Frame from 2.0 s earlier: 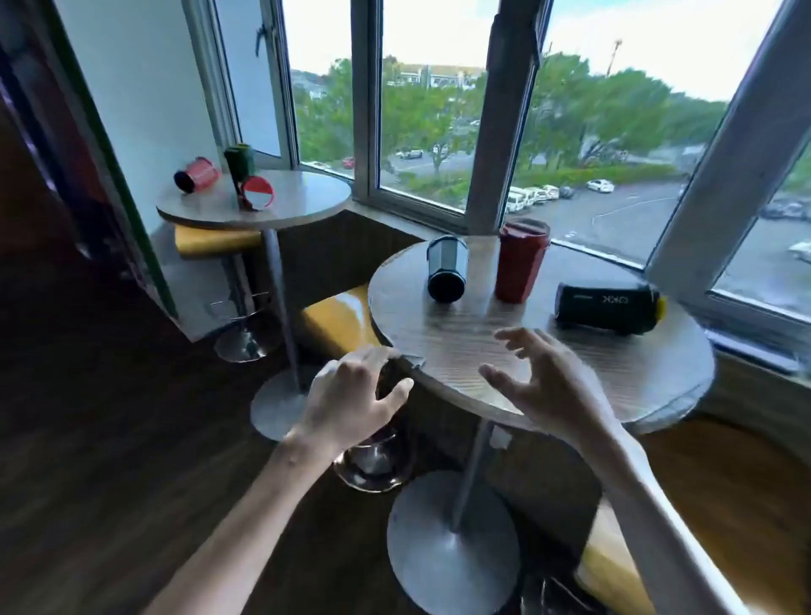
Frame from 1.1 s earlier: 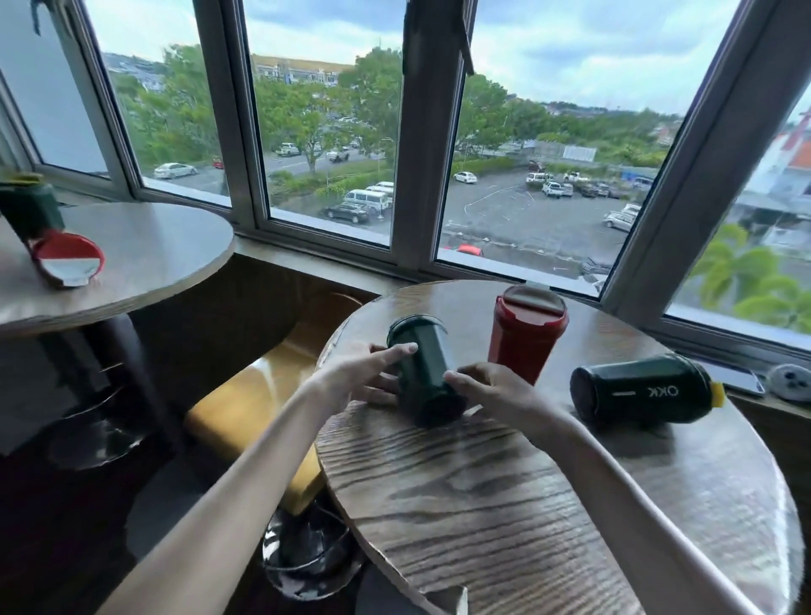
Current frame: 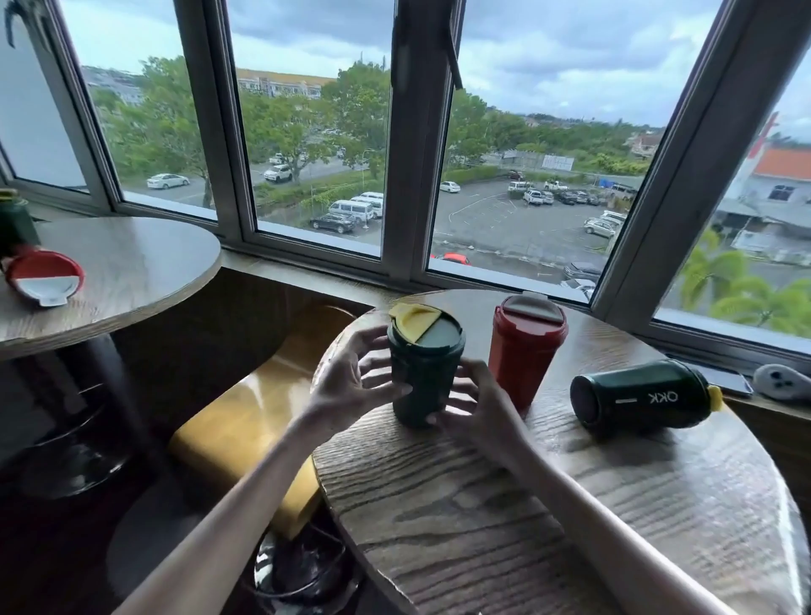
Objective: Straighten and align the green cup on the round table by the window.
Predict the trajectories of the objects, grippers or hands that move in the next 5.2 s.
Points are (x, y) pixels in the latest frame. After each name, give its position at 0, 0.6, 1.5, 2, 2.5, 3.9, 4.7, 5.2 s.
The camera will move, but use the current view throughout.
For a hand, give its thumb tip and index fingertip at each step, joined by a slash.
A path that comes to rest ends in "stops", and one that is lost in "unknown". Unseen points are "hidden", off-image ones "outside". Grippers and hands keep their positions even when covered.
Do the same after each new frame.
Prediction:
dark green cup with yellow lid flap: (424, 365) (428, 363) (428, 363) (428, 363) (428, 363) (418, 363) (489, 389) (497, 399)
dark green OKK cup with yellow lid flap: (644, 396) (644, 396) (643, 398) (701, 340) (672, 398) (652, 395) (573, 407) (575, 409)
left hand: (411, 396)/(393, 334) (499, 428)/(494, 403) (630, 432)/(611, 369) (714, 404)/(649, 355) (666, 452)/(634, 401) (448, 408)/(390, 365) (522, 449)/(461, 400) (525, 462)/(472, 397)
right hand: (427, 421)/(447, 361) (569, 445)/(564, 417) (700, 440)/(666, 361) (784, 338)/(730, 301) (728, 404)/(694, 351) (625, 423)/(674, 393) (558, 453)/(580, 402) (563, 464)/(593, 400)

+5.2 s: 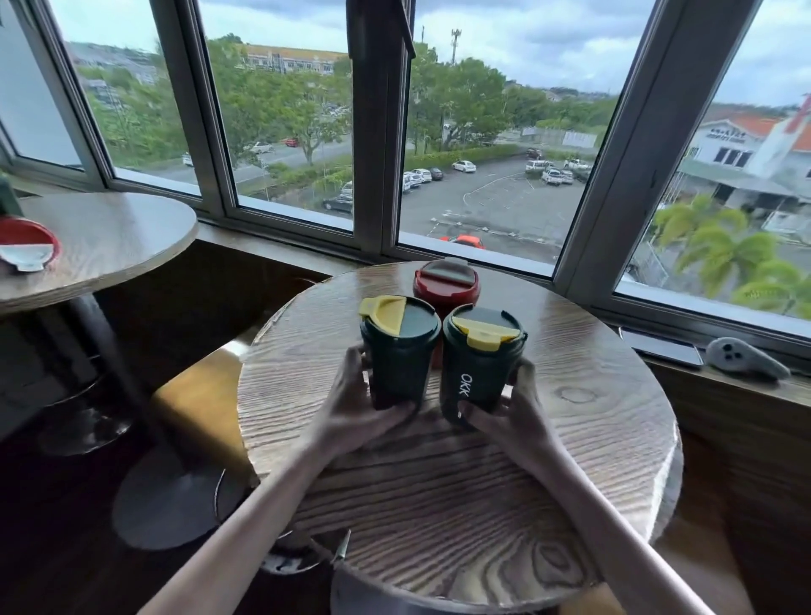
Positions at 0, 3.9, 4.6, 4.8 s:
left hand: (419, 408)/(381, 351) (346, 404)/(320, 367) (378, 559)/(350, 484) outside
right hand: (455, 411)/(496, 357) (434, 273)/(435, 243) outside/(433, 519) outside

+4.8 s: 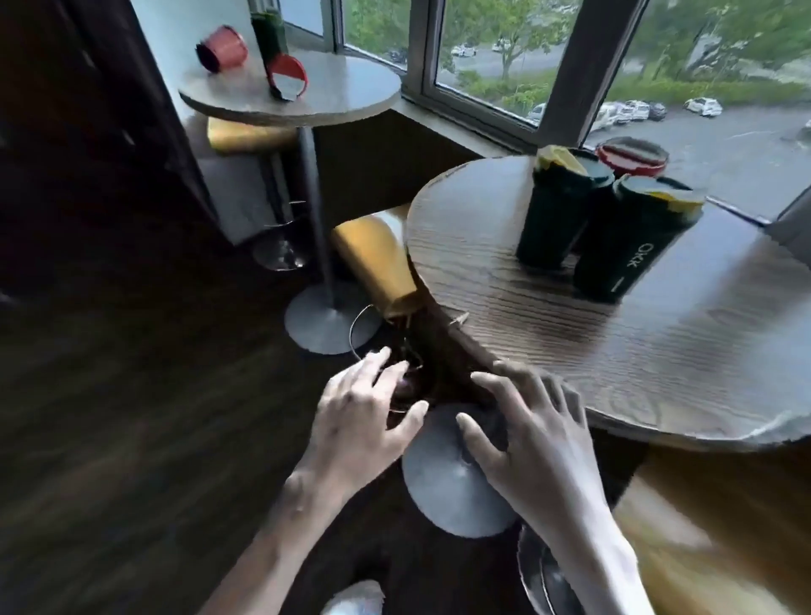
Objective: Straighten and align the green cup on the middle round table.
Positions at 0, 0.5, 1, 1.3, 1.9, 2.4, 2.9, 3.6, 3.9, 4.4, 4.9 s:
left hand: (422, 404)/(406, 363) outside outside outside outside outside outside outside outside outside outside
right hand: (463, 417)/(474, 377) outside/(81, 573) outside outside outside outside outside outside outside outside outside

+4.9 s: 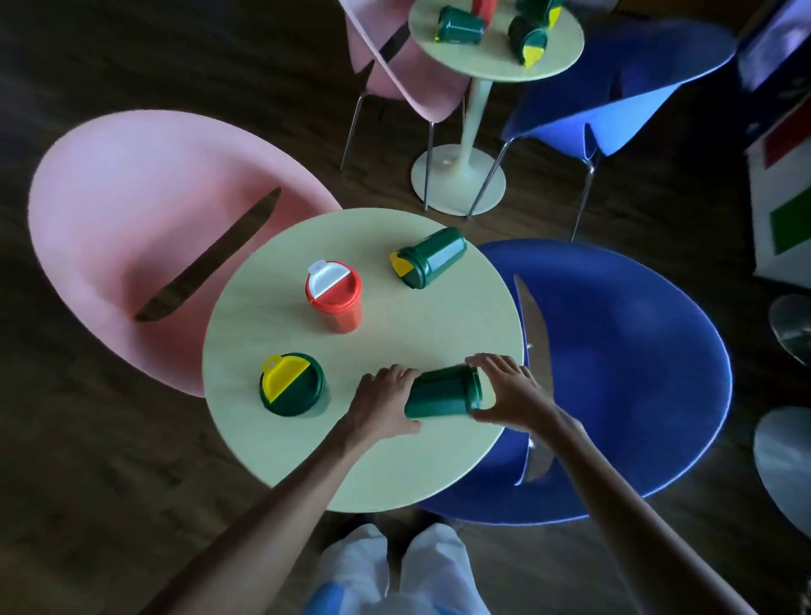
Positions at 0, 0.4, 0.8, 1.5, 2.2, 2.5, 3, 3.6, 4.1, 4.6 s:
green cup with yellow lid flap: (444, 392) (440, 390) (467, 355) (454, 363) (449, 387) stops
green cup with yellow lid flap: (428, 257) (428, 257) (428, 257) (428, 257) (428, 257) (428, 257) (428, 257) (434, 253) (450, 220) (447, 227)
left hand: (417, 422)/(416, 373) (408, 411)/(417, 369) (437, 397)/(434, 345) (435, 403)/(430, 368) (433, 420)/(423, 382) (412, 412)/(412, 380) (438, 307)/(419, 289) (437, 275)/(407, 249) (449, 225)/(408, 191) (449, 227)/(424, 208)
right hand: (470, 411)/(467, 355) (478, 415)/(465, 356) (504, 379)/(509, 320) (461, 394)/(473, 336) (457, 424)/(464, 362) (473, 413)/(483, 364) (493, 316)/(492, 300) (470, 255)/(441, 222) (479, 251)/(469, 218) (465, 273)/(466, 246)

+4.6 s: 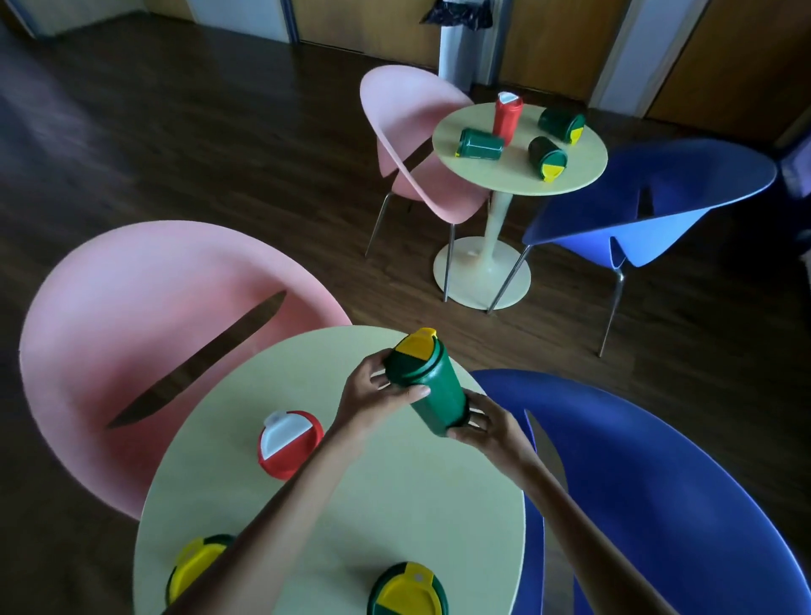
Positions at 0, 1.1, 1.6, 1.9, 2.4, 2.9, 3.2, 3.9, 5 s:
green cup with yellow lid flap: (199, 568) (199, 568) (199, 568) (224, 578) (248, 562) (277, 523) (278, 529) stops
green cup with yellow lid flap: (408, 592) (408, 592) (408, 592) (407, 604) (387, 570) (352, 522) (352, 528) stops
green cup with yellow lid flap: (428, 382) (438, 430) stops
left hand: (425, 393)/(404, 357) (435, 465)/(419, 400) (337, 553)/(334, 503) outside/(237, 520) outside/(256, 516) (282, 572)/(269, 485) (255, 585)/(266, 483) (273, 590)/(251, 506) (282, 588)/(245, 516)
right hand: (448, 438)/(455, 396) (446, 472)/(452, 434) (429, 546)/(435, 514) outside/(379, 554) outside/(370, 526) (321, 576)/(353, 481) (337, 594)/(357, 487) (321, 589)/(368, 491) (308, 582)/(373, 506)

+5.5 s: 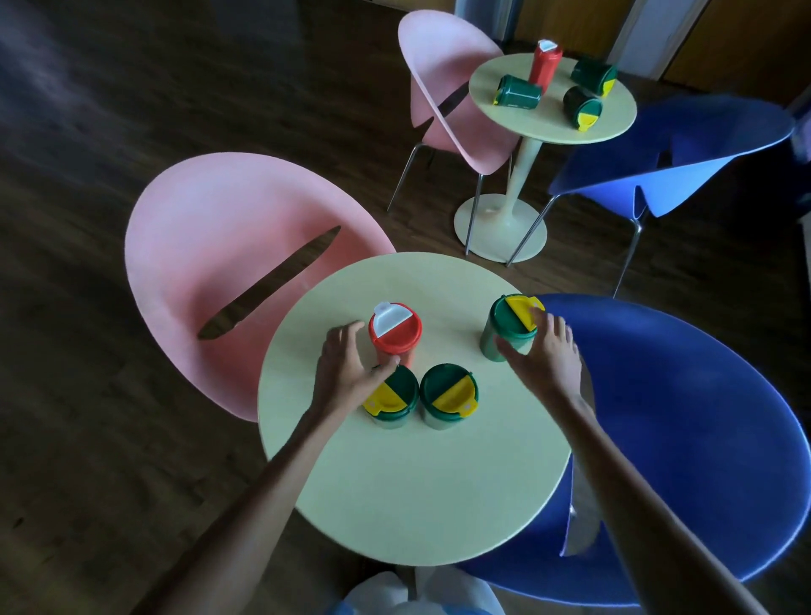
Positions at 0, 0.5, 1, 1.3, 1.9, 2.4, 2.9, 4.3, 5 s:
green cup with yellow lid flap: (511, 326) (504, 325) (444, 335) (439, 337) stops
left hand: (396, 359)/(363, 326) (406, 354)/(389, 298) (409, 354)/(390, 297) (407, 356)/(379, 308) (403, 359)/(384, 310) (409, 358)/(385, 309) (409, 354)/(382, 309) (396, 423)/(361, 376) (396, 424)/(359, 374)
right hand: (497, 338)/(533, 313) (494, 337)/(521, 293) (442, 356)/(448, 301) (434, 359)/(441, 305) (433, 360)/(443, 307) (433, 360)/(443, 308) (433, 361)/(440, 308) (430, 424)/(460, 377) (429, 426)/(465, 375)

